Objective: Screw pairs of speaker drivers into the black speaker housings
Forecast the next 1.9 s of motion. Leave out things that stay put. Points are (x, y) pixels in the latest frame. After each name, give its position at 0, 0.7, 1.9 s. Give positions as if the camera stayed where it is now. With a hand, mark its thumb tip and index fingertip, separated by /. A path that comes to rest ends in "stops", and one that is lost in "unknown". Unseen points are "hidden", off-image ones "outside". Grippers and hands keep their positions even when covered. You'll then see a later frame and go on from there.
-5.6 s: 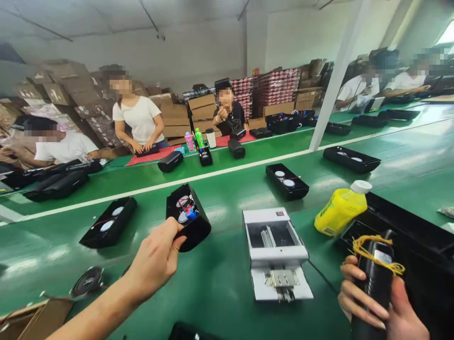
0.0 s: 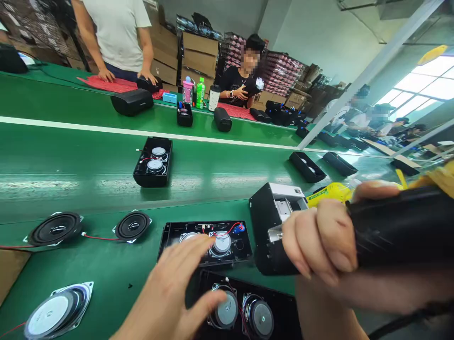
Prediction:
left hand: (224, 291)/(218, 245) (216, 290)/(219, 246) (214, 263)/(218, 245)

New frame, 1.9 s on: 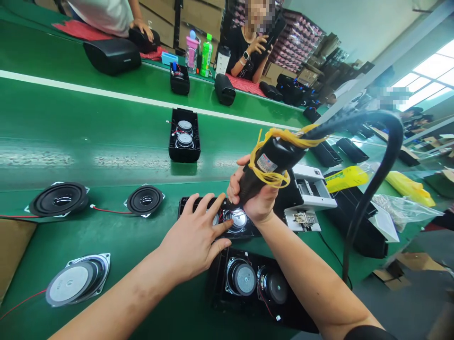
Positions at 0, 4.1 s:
black electric screwdriver with yellow cord ties: (268, 165) (378, 256)
left hand: (232, 240)/(233, 223) (263, 208)/(259, 186)
right hand: (274, 180)/(241, 165) (408, 264)/(389, 241)

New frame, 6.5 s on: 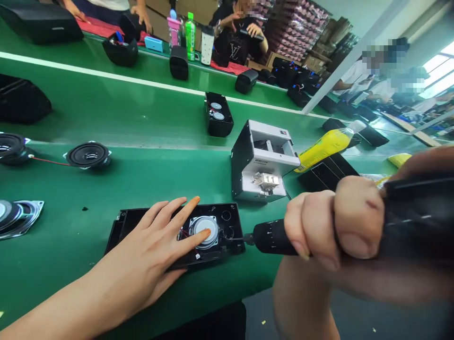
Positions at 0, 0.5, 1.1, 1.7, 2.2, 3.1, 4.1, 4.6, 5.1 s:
black electric screwdriver with yellow cord ties: (354, 183) (295, 219) (284, 224) (282, 248) (336, 210) (422, 149) hidden hidden hidden
left hand: (183, 257)/(210, 234) (185, 262)/(208, 236) (189, 261)/(207, 235) (191, 262)/(208, 235) (193, 263)/(210, 237) (179, 248)/(208, 234) (168, 255)/(199, 225) (183, 247)/(189, 250) (181, 287)/(194, 230)

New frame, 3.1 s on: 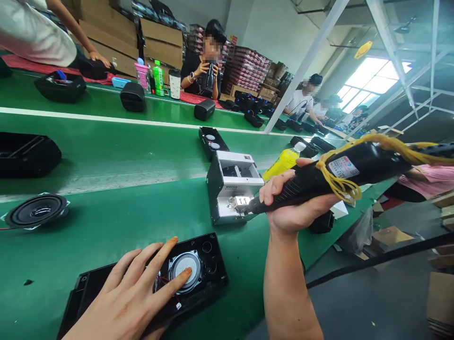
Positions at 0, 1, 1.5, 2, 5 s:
black electric screwdriver with yellow cord ties: (323, 178) (385, 204) hidden hidden hidden
left hand: (158, 300)/(190, 274) (144, 314)/(178, 268) (159, 301)/(167, 302) outside/(172, 275) (183, 288)/(171, 290)
right hand: (349, 188)/(291, 167) outside/(367, 156) unknown

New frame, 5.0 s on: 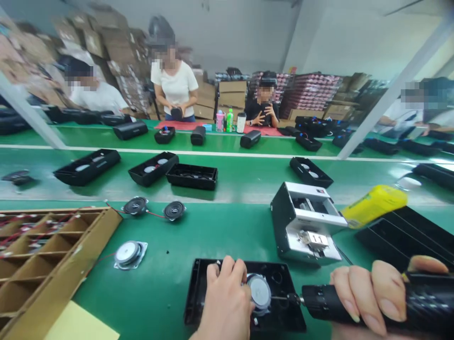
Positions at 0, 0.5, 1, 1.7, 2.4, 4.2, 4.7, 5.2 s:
black electric screwdriver with yellow cord ties: hidden hidden (404, 268) outside (418, 328) hidden (413, 307) (403, 304)
empty black speaker housing: (192, 177) (192, 177) (209, 178) (219, 217) stops
left hand: (254, 306)/(244, 302) (213, 211)/(215, 214) (213, 191)/(212, 185) (220, 235)/(221, 238) (236, 319)/(240, 327) (246, 298)/(245, 310) (253, 312)/(250, 321) (244, 294)/(238, 297)

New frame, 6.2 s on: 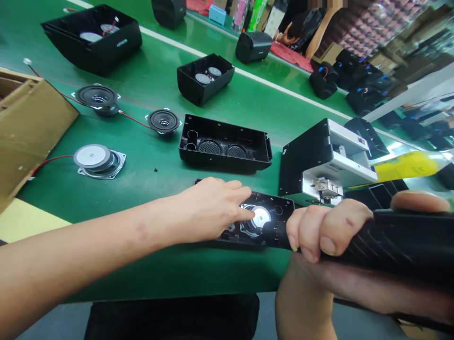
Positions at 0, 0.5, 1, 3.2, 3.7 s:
black electric screwdriver with yellow cord ties: (383, 241) (373, 236) (375, 271) outside hidden
black speaker housing with two drivers: (241, 215) (241, 215) (241, 215) (246, 232) (246, 228)
left hand: (228, 213)/(246, 217) (230, 214)/(246, 218) (233, 217)/(248, 219) (202, 256)/(216, 204) (205, 247)/(224, 218)

